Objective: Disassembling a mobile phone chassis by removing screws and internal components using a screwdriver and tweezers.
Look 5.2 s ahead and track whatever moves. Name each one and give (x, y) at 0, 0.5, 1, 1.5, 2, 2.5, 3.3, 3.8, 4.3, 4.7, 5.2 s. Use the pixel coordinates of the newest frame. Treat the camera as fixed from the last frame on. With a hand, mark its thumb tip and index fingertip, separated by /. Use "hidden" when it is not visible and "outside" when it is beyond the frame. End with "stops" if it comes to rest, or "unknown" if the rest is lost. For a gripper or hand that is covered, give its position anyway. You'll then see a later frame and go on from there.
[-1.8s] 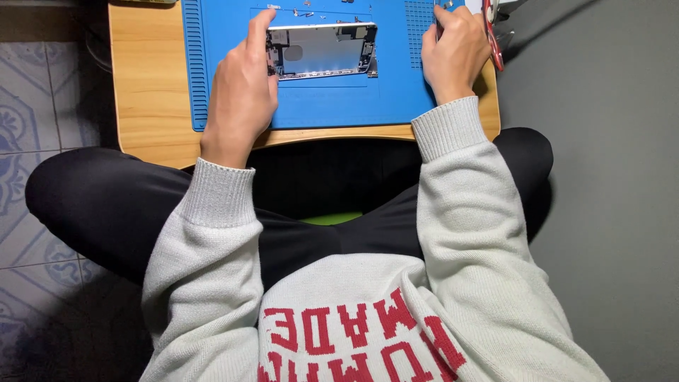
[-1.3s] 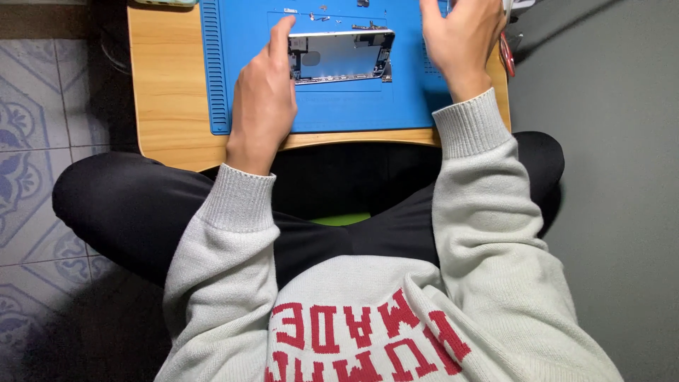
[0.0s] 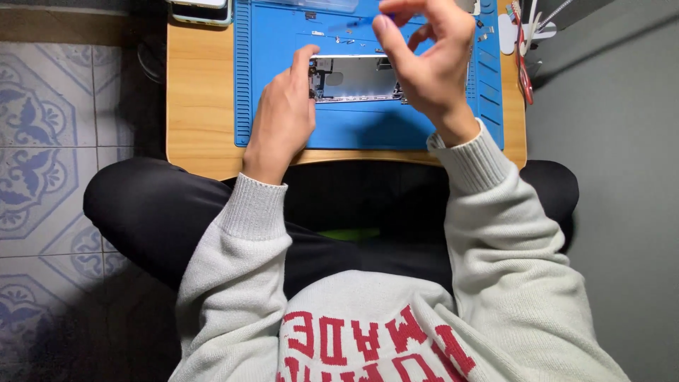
blue screwdriver: (364, 21) (339, 92) (336, 79) (334, 74) (332, 76) (323, 74) hidden hidden hidden (322, 88) (321, 88)
left hand: (304, 97)/(314, 48) (309, 99)/(315, 45) (311, 100)/(316, 48) (310, 99)/(315, 60) (310, 99)/(316, 62) (302, 99)/(316, 60) (298, 99)/(313, 53) (298, 98)/(310, 58) (298, 98)/(314, 54) stops
right hand: (377, 15)/(386, 17) (335, 90)/(340, 78) (329, 92)/(342, 70) (326, 84)/(342, 64) (325, 85)/(341, 65) (320, 78)/(327, 65) unknown

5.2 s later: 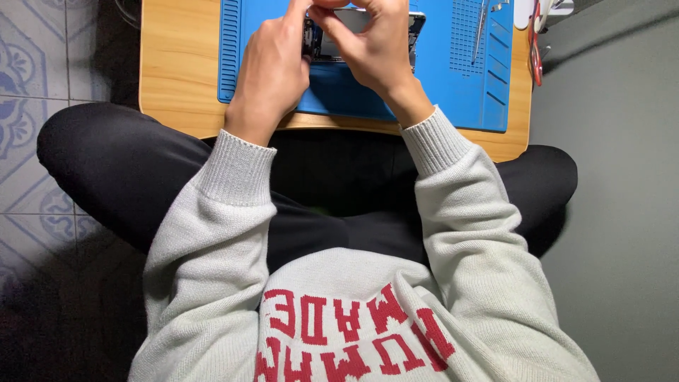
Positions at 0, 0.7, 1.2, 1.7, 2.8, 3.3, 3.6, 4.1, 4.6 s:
silver phone chassis: (355, 35) (358, 36) (357, 37) (357, 35) (359, 39) (365, 34) (354, 20) (347, 74) (344, 80)
blue screwdriver: (317, 37) (317, 38) (317, 38) hidden hidden outside (466, 8) (426, 48) (395, 79)
left hand: (291, 54)/outside (290, 55)/outside (289, 53)/outside (293, 53)/outside (289, 52)/outside (305, 33)/outside outside (327, 8)/(343, 9) (344, 28)/(345, 6)
right hand: (313, 3)/(317, 7) (308, 11)/(313, 11) (311, 7)/(322, 10) (309, 10)/(316, 10) (314, 14)/(323, 12) outside outside (372, 53)/(371, 59) (365, 59)/(367, 73)

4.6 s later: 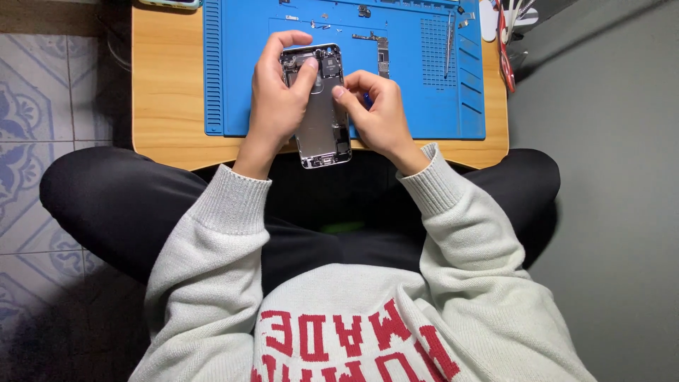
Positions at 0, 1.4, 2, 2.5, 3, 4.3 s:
silver phone chassis: (318, 106) (331, 117) (329, 119) (334, 122) (326, 104) (322, 87)
blue screwdriver: (366, 101) (376, 86) hidden hidden (384, 82) hidden
left hand: (313, 60)/(311, 41) (336, 85)/(336, 54) (335, 82)/(337, 58) (339, 94)/(339, 57) (320, 68)/(313, 40) (306, 118)/(311, 59)
right hand: (336, 86)/(339, 98) (347, 71)/(345, 80) (349, 74)/(348, 85) (353, 72)/(352, 86) (354, 70)/(350, 76) (324, 52)/(323, 52)

